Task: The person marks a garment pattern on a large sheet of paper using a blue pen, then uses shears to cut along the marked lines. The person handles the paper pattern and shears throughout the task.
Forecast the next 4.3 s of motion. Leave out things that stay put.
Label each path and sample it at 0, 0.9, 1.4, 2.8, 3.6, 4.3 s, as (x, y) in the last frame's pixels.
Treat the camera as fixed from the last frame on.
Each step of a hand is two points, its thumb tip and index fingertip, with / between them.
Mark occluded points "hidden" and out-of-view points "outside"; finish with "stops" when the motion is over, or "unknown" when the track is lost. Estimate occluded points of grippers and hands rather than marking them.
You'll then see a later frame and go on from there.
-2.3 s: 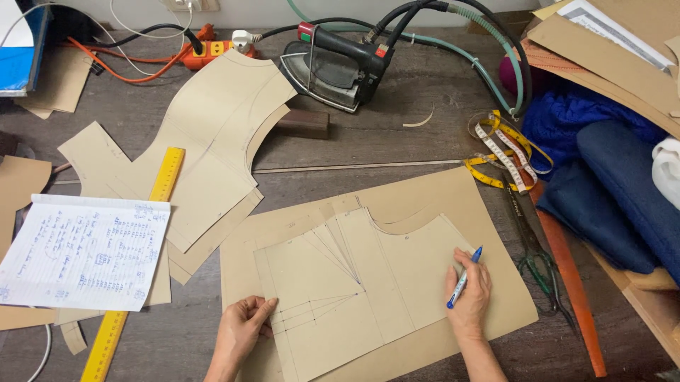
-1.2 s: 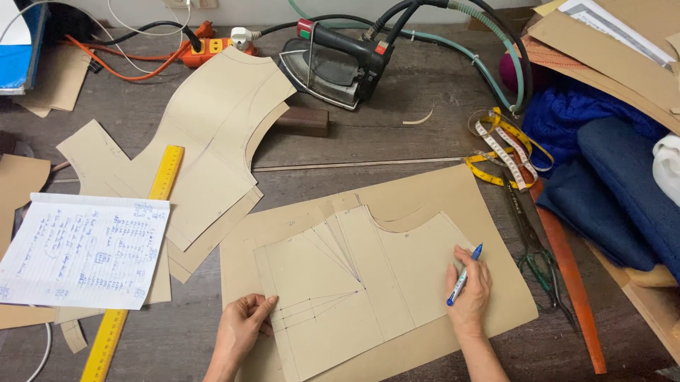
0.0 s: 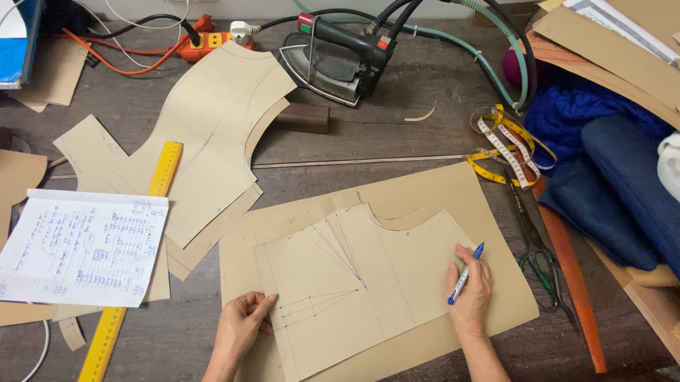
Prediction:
blue and silver pen: (465, 274) (471, 275) (469, 274) (482, 270) (480, 249) (472, 237)
bodice pattern piece with dart lines: (362, 284) (353, 276) (354, 273) (356, 276) stops
left hand: (275, 295)/(266, 317) (269, 292)/(257, 310) (271, 287)/(259, 307) (272, 291)/(261, 310) (259, 298)/(243, 308) (266, 300)/(249, 318)
right hand: (453, 264)/(457, 255) (457, 263)/(463, 254) (456, 264)/(461, 254) (466, 258)/(474, 248) (464, 242)/(468, 234) (452, 232)/(456, 225)

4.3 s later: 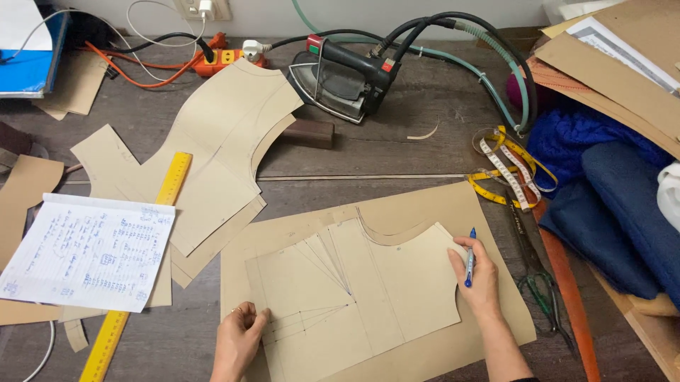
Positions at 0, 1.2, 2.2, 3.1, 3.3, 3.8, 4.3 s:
blue and silver pen: (471, 258) (455, 266) (457, 262) (454, 262) (454, 261) (462, 261) (465, 263)
bodice pattern piece with dart lines: (355, 297) (344, 306) (343, 295) (339, 294) (338, 292) (344, 287) (344, 288)
left hand: (266, 312)/(248, 329) (258, 309)/(238, 286) (289, 280)/(271, 250) (291, 276)/(274, 246) (292, 275)/(275, 245) (292, 274)/(273, 245) (290, 273)/(269, 244)
right hand: (452, 252)/(456, 245) (441, 262)/(445, 254) (441, 255)/(447, 248) (439, 259)/(442, 252) (439, 257)/(443, 248) (445, 258)/(451, 250) (449, 260)/(453, 249)

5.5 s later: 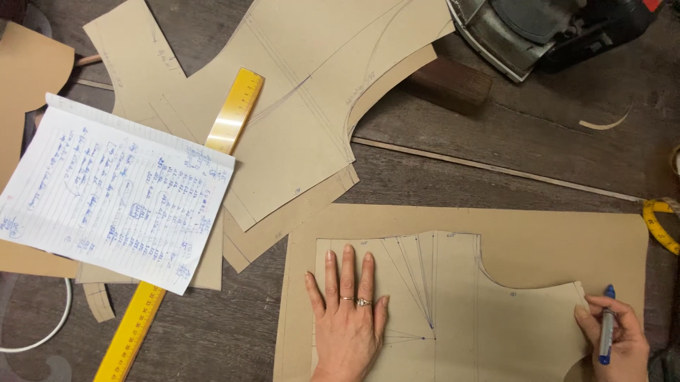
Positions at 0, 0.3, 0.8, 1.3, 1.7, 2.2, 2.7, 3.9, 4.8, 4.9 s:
blue and silver pen: (607, 326) (607, 326) (602, 329) (603, 328) (607, 325) (608, 323) (606, 323) (610, 325) (466, 284) (456, 282)
bodice pattern piece with dart lines: (442, 319) (441, 321) (435, 321) (441, 320) (446, 319) (449, 318) (449, 319) (452, 319) (464, 316) (464, 314)
left hand: (388, 296)/(370, 255) (399, 296)/(378, 254) (418, 306)/(427, 245) (422, 307)/(440, 244) (425, 306)/(441, 239) (424, 307)/(438, 239) (422, 308)/(442, 239) (424, 309)/(439, 240) (407, 266)/(434, 229) (428, 274)/(409, 230)
right hand: (578, 310)/(589, 300) (580, 311)/(589, 303) (577, 316)/(582, 306) (577, 315)/(587, 306) (581, 312)/(592, 303) (583, 310)/(594, 302) (583, 310)/(593, 302) (585, 312)/(597, 307) (454, 272)/(448, 259) (442, 273)/(443, 260)

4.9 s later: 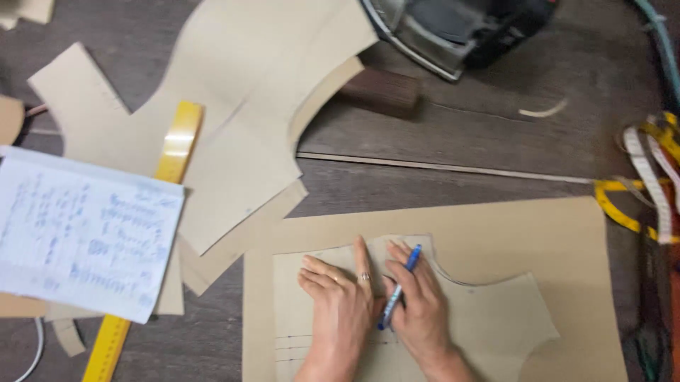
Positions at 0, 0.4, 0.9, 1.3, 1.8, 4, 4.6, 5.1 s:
blue and silver pen: (399, 286) (391, 289) (386, 289) (386, 287) (392, 288) hidden (411, 322) (399, 311)
bodice pattern piece with dart lines: (412, 316) (381, 312) (366, 309) (365, 308) (393, 318) (397, 322) (461, 349) (442, 324)
large rectangular kraft paper sheet: (429, 303) (429, 303) (429, 303) (429, 303) (429, 303) hidden outside outside
left hand: (383, 279)/(358, 238) (283, 290)/(258, 277) (270, 287)/(258, 281) (269, 284)/(261, 280) (283, 292)/(267, 284) (297, 307)/(290, 309) (348, 310)/(329, 281) (328, 282)/(321, 279)
right hand: (386, 278)/(386, 266) (375, 282)/(376, 268) (370, 283)/(371, 269) (369, 284)/(371, 268) (377, 281)/(378, 269) unknown

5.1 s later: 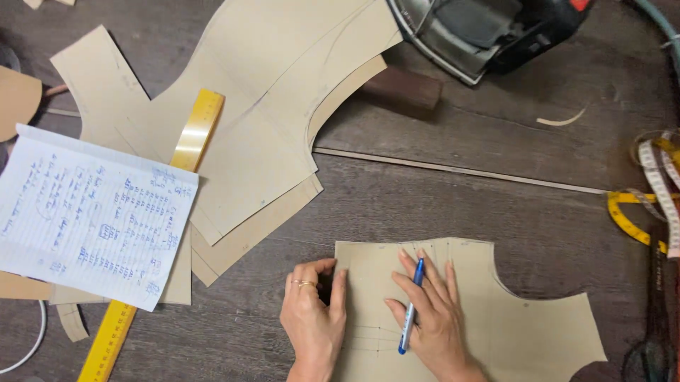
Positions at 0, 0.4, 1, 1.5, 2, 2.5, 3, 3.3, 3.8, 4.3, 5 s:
blue and silver pen: (411, 305) (410, 305) (411, 303) (411, 303) (411, 303) (412, 303) (416, 303) (423, 304) (438, 303) (566, 335) (534, 282)
bodice pattern piece with dart lines: (455, 318) (451, 312) (450, 310) (451, 309) (450, 309) (451, 309) (458, 316) (468, 319) (473, 324) (458, 330) (469, 332)
left hand: (340, 272)/(334, 268) (340, 259)/(331, 277) (337, 258)/(328, 278) (336, 257)/(328, 278) (337, 257)/(328, 277) (338, 257)/(328, 277) (343, 263)/(340, 263) (367, 279)/(374, 258) (422, 302)/(418, 259) (425, 326)/(444, 263) (424, 331)/(444, 257)
right hand: (387, 301)/(392, 278) (387, 299)/(392, 275) (386, 296)/(393, 276) (387, 297)/(393, 277) (388, 297)/(393, 278) (388, 296)/(394, 276) (391, 296)/(398, 276) (400, 296)/(406, 280) (433, 292)/(419, 275) (546, 319)/(557, 307) (515, 272)/(526, 267)

